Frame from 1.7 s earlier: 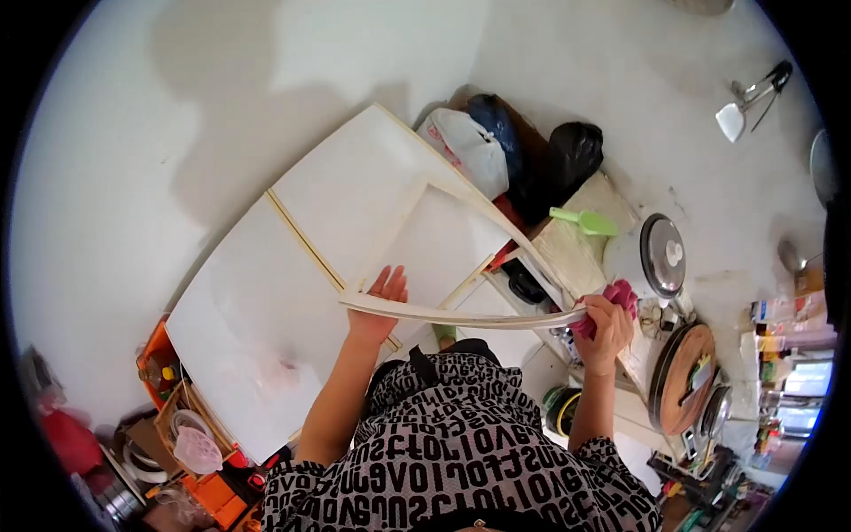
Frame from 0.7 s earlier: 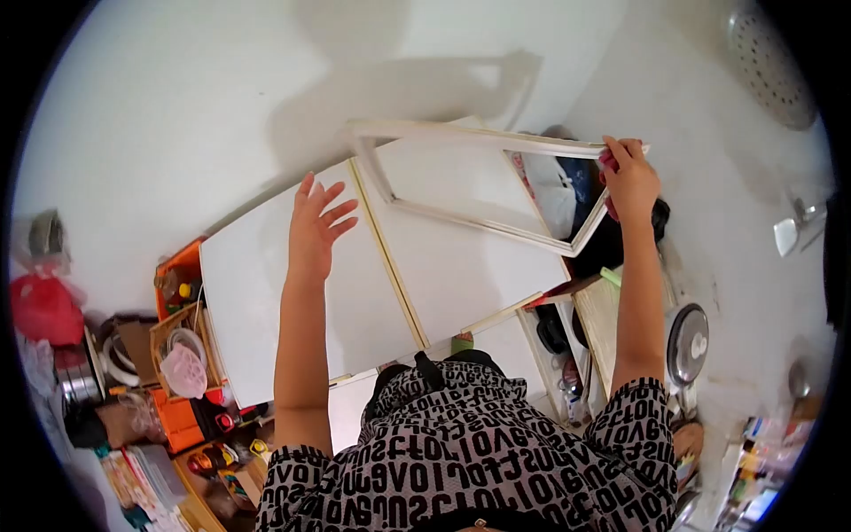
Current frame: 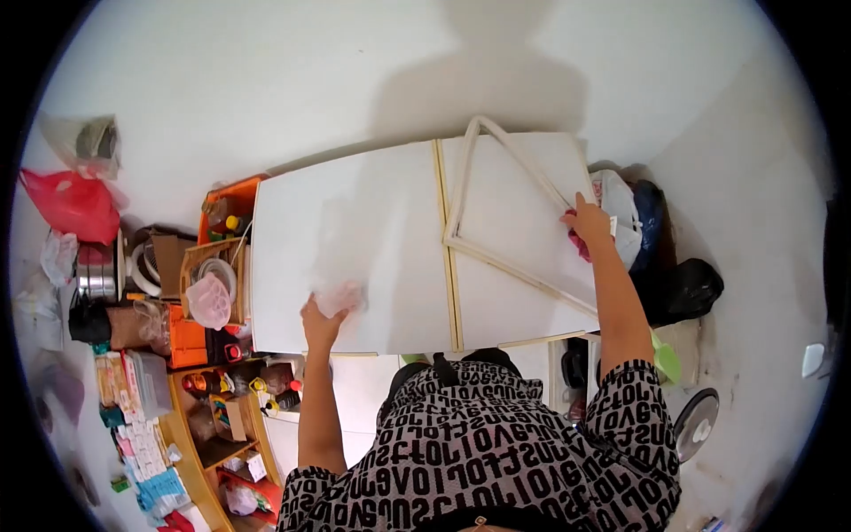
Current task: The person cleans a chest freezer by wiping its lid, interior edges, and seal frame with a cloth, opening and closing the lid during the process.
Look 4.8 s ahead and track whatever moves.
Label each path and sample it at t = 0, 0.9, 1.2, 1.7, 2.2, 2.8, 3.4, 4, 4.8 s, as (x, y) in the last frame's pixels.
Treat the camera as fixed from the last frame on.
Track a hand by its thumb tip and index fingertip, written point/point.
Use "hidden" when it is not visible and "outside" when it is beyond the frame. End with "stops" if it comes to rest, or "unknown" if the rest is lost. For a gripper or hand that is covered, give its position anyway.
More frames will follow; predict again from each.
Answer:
white rectangular seal frame: (532, 219) (521, 210) (521, 210) (527, 211) (546, 219) stops
dark pink cloth: (577, 234) (556, 251) (538, 250) (522, 274) (522, 274) (552, 287) (509, 322) (451, 337) (448, 324)
small clear pinkish plastic bag: (342, 298) (496, 227) (520, 249) stops
large white freezer lid with yellow handle: (351, 249) (351, 249) (351, 249) (339, 260) (338, 256) (276, 191) (285, 129) (296, 123) (285, 129)
left hand: (343, 310)/(312, 291) (482, 249)/(477, 226) (378, 313)/(360, 303) (342, 336)/(353, 335) (335, 331)/(345, 332) (218, 224)/(206, 208) (268, 112)/(268, 75) (286, 105)/(280, 78) (291, 102)/(280, 101)
right hand: (564, 218)/(578, 202) (557, 250)/(565, 236) (536, 262)/(544, 244) (508, 261)/(503, 251) (540, 290)/(536, 284) (538, 294)/(537, 263) (555, 281)/(562, 258) (497, 303)/(501, 288) (487, 309)/(488, 299)

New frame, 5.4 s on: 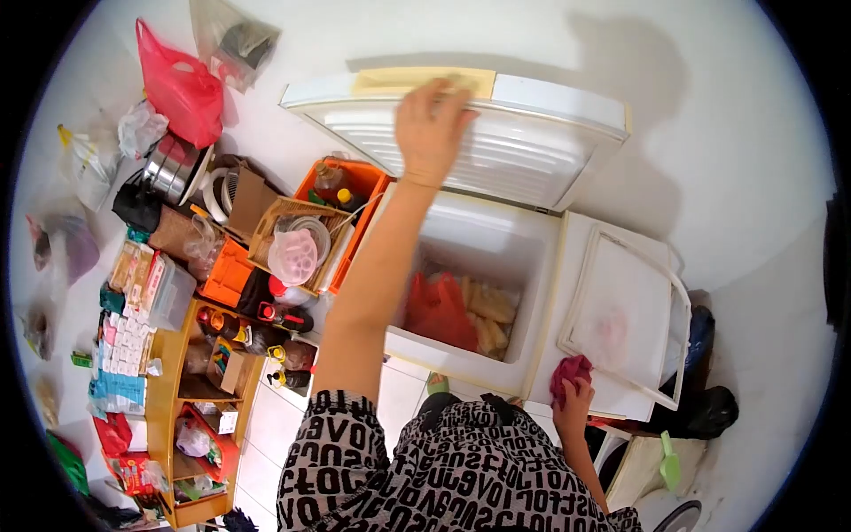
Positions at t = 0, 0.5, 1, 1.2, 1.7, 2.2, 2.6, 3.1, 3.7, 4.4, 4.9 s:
dark pink cloth: (569, 378) (474, 144) (340, 95) (390, 85) (386, 75) (325, 128) (315, 104) (363, 74) (572, 104) (573, 106) (566, 155)
large white freezer lid with yellow handle: (463, 140) (441, 124) (441, 102) (427, 101) (385, 86) (357, 93) (351, 82) (416, 88) (472, 106) (490, 125) (486, 119)
left hand: (474, 112)/(464, 91) (371, 93)/(362, 67) (356, 50)/(371, 52) (353, 48)/(368, 51) (337, 45)/(347, 45) (331, 46)/(342, 44) (326, 43)/(339, 44) (333, 44)/(340, 48) (333, 44)/(339, 52) (321, 48)/(323, 54) (327, 49)/(321, 66)
right hand: (555, 401)/(565, 382) (563, 221)/(561, 210) (364, 97)/(361, 91) (417, 96)/(416, 91) (387, 74)/(385, 56) (372, 156)/(363, 144) (338, 123)/(337, 114) (406, 92)/(404, 90) (589, 166)/(595, 162) (581, 159)/(587, 156) (559, 192)/(568, 190)

